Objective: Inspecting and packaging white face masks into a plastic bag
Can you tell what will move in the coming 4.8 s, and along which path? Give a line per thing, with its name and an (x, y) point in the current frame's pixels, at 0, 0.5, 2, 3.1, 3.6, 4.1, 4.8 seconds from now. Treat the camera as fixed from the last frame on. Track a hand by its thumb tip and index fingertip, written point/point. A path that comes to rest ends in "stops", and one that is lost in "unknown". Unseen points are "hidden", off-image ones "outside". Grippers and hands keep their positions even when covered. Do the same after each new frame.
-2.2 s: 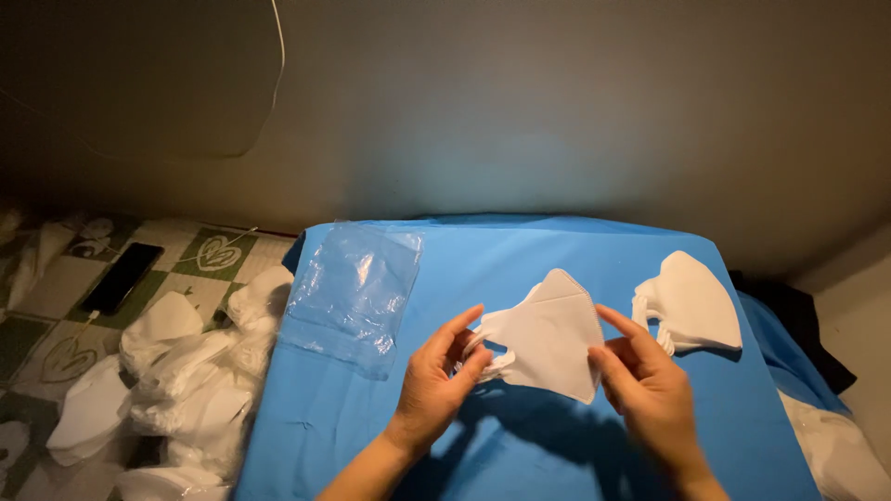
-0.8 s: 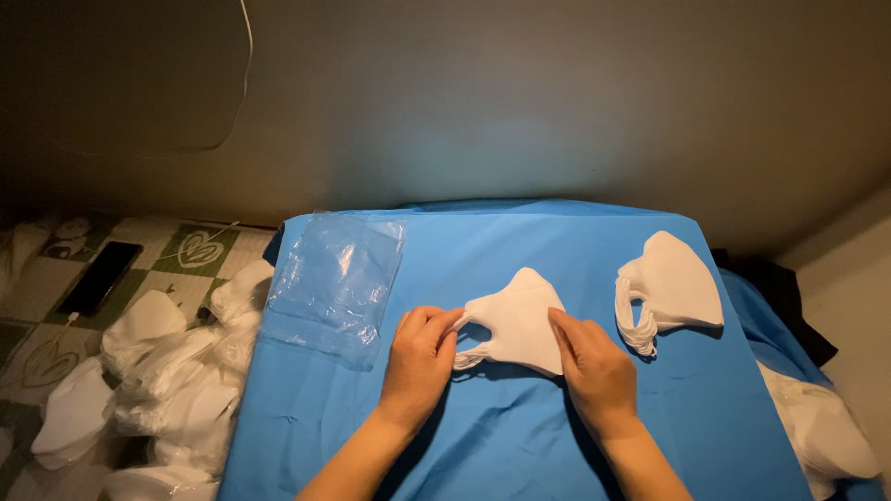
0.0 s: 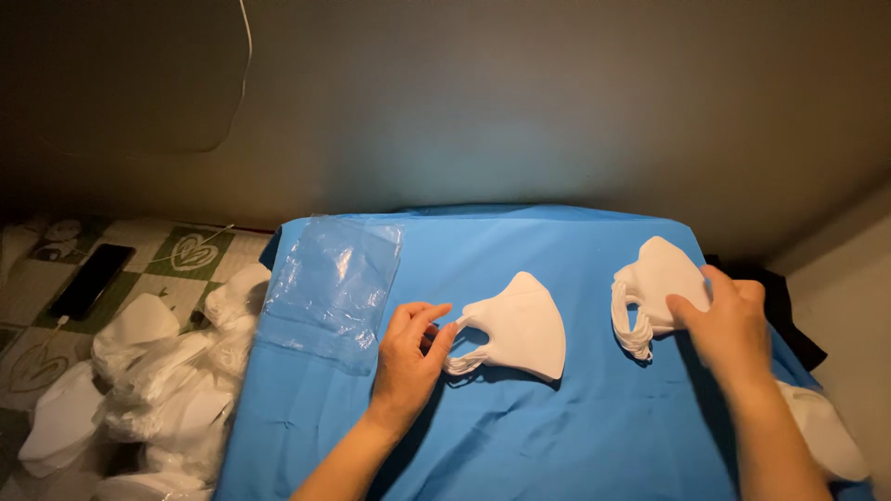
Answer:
white face mask: (668, 283) (667, 280) (520, 325) (523, 327) (523, 327) hidden hidden
white face mask: hidden hidden (671, 289) (669, 280) (663, 273) (525, 321) (520, 325)
right hand: (675, 301)/(707, 270) (667, 304)/(703, 269) (552, 341)/(546, 321) (674, 305)/(700, 289) (710, 285)/(698, 272) (573, 338)/(576, 293) (556, 345)/(547, 321)

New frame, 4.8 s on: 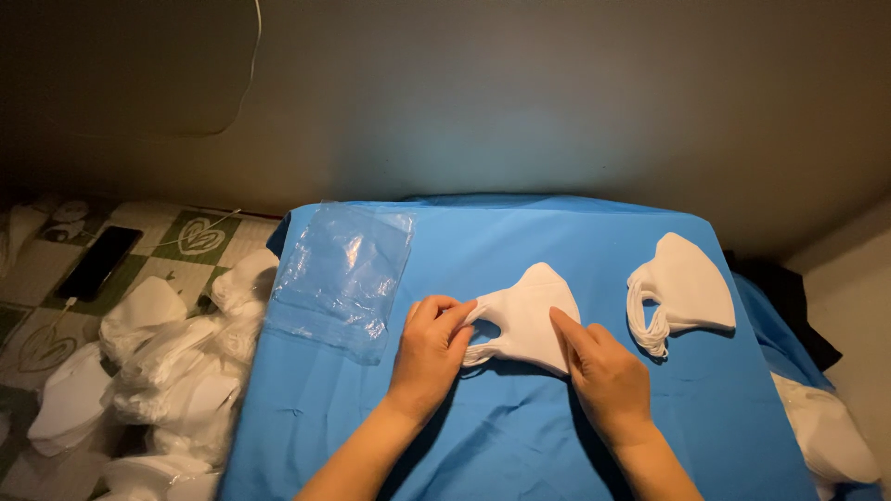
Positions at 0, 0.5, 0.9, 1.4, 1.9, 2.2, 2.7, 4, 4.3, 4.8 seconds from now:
white face mask: (689, 284) (689, 284) (689, 284) (684, 276) (598, 302) (549, 311) (538, 317) stops
left hand: (464, 327)/(474, 303) (469, 322)/(463, 297) (456, 314)/(457, 294) (455, 314)/(457, 295) (489, 362)/(470, 274) (468, 323)/(465, 289) (461, 315)/(466, 292) stops
right hand: (566, 339)/(558, 314) (617, 327)/(613, 293) (693, 302)/(726, 265) (706, 297)/(720, 273) (662, 334)/(654, 314) (593, 331)/(601, 288) (578, 334)/(573, 303) (686, 293)/(716, 260) stops

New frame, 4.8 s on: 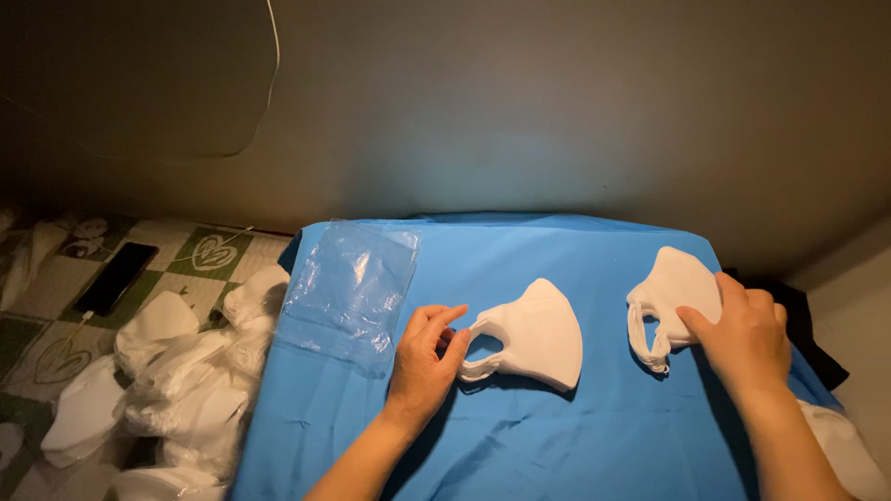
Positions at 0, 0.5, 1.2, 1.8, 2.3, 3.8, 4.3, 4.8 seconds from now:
white face mask: (681, 292) (678, 285) (551, 325) (538, 332) (538, 334) (538, 334) hidden hidden
white face mask: hidden hidden (688, 302) (688, 302) (688, 302) (684, 283) (553, 316) (541, 332)
left hand: (464, 333)/(467, 310) (461, 330)/(466, 309) (471, 332)/(469, 304) (476, 343)/(477, 314) (472, 343)/(471, 314) (462, 330)/(462, 306) (480, 359)/(470, 298) (471, 334)/(476, 315)
right hand: (685, 311)/(717, 280) (726, 291)/(716, 283) (594, 340)/(603, 301) (564, 348)/(556, 329) (571, 349)/(564, 323) (737, 292)/(726, 277) (600, 343)/(599, 297) (580, 348)/(574, 314)

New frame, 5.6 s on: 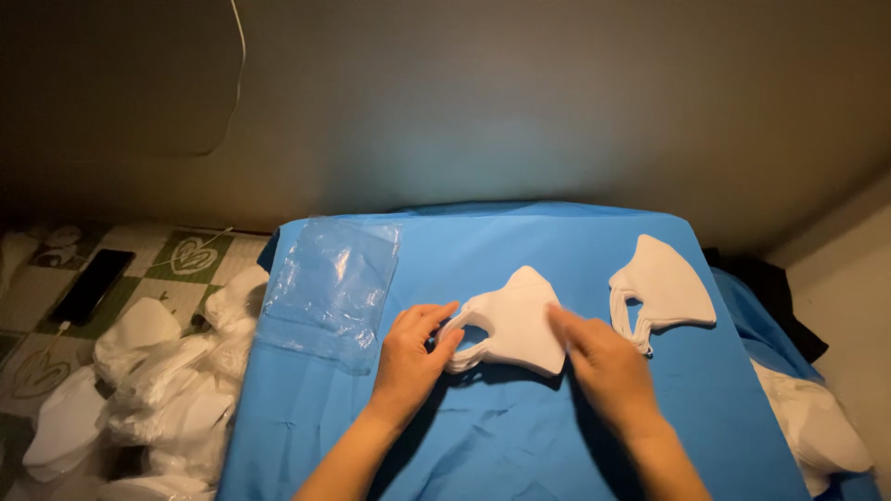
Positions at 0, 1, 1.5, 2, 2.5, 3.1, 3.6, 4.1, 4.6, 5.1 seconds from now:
white face mask: (668, 285) (660, 278) (551, 301) (523, 314) (522, 320) (523, 319) (525, 319) (525, 319) (525, 319) hidden
white face mask: hidden hidden (667, 284) (667, 284) (667, 284) (667, 284) (667, 284) (661, 277) (634, 265) (530, 311)
left hand: (458, 333)/(457, 305) (449, 321)/(448, 299) (455, 341)/(459, 286) (448, 324)/(451, 298) (459, 333)/(461, 306) (451, 334)/(462, 309) (454, 327)/(450, 300) (452, 326)/(449, 299) (453, 325)/(454, 297) (456, 327)/(453, 292)
right hand: (571, 340)/(549, 309) (691, 288)/(696, 277) (609, 318)/(600, 301) (566, 323)/(565, 292) (558, 332)/(543, 312) (562, 334)/(545, 311) (669, 298)/(706, 256) (673, 300)/(699, 271) (699, 282)/(692, 257) (572, 322)/(577, 287)

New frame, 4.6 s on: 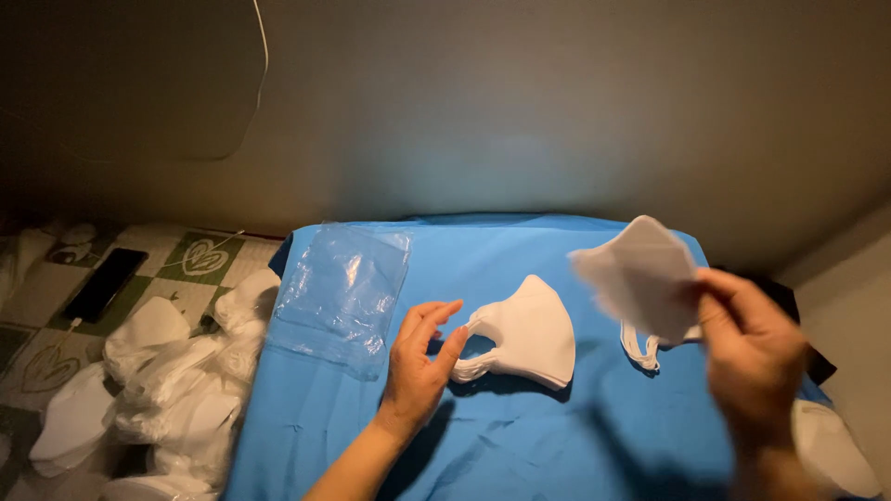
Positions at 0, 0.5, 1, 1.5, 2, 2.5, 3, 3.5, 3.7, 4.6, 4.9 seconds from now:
white face mask: (643, 278) (539, 321) (529, 328) (525, 332) (529, 333) (529, 333) (529, 333) (529, 333) hidden hidden hidden
white face mask: hidden (675, 300) (675, 300) (675, 300) (675, 300) (675, 300) (667, 295) (599, 304) (550, 324) (526, 329) (525, 330)
left hand: (460, 332)/(462, 305) (464, 335)/(461, 300) (468, 334)/(473, 315) (453, 337)/(473, 319) (470, 335)/(463, 308) (463, 326)/(459, 310) (460, 324)/(458, 306) (478, 346)/(465, 289) (485, 347)/(474, 296) (467, 343)/(465, 309) (449, 340)/(472, 317)
right hand: (707, 298)/(700, 273) (578, 334)/(584, 299) (562, 335)/(554, 314) (556, 342)/(546, 323) (628, 323)/(625, 300) (676, 313)/(701, 287) (688, 308)/(704, 290) (656, 330)/(639, 315) (586, 345)/(589, 307) (557, 344)/(548, 325) (554, 347)/(546, 326)

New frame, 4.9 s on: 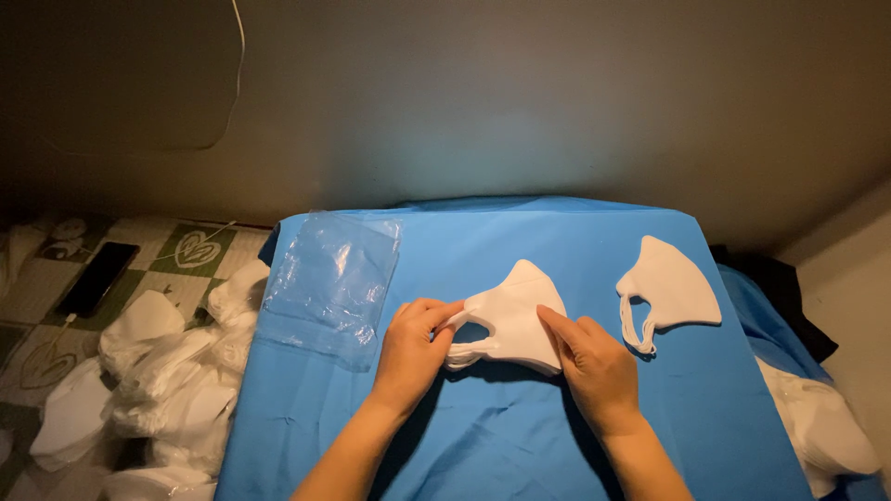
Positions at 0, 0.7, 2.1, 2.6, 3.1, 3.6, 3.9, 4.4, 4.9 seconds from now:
white face mask: (672, 285) (672, 285) (544, 305) (525, 310) stops
white face mask: hidden hidden (672, 284) (672, 284) (672, 284) (672, 284) (672, 284) (667, 280) (616, 271)
left hand: (445, 327)/(467, 304) (457, 314)/(453, 295) (480, 338)/(466, 283) (451, 315)/(457, 294) (451, 328)/(466, 302) (457, 330)/(458, 296) (451, 312)/(448, 289) (447, 311)/(445, 290) (455, 314)/(450, 275)
right hand: (551, 332)/(543, 311) (671, 301)/(711, 259) (587, 323)/(592, 280) (564, 323)/(563, 292) (553, 331)/(542, 308) (575, 330)/(563, 298) (679, 298)/(703, 263) (674, 302)/(704, 268) (672, 296)/(661, 261)

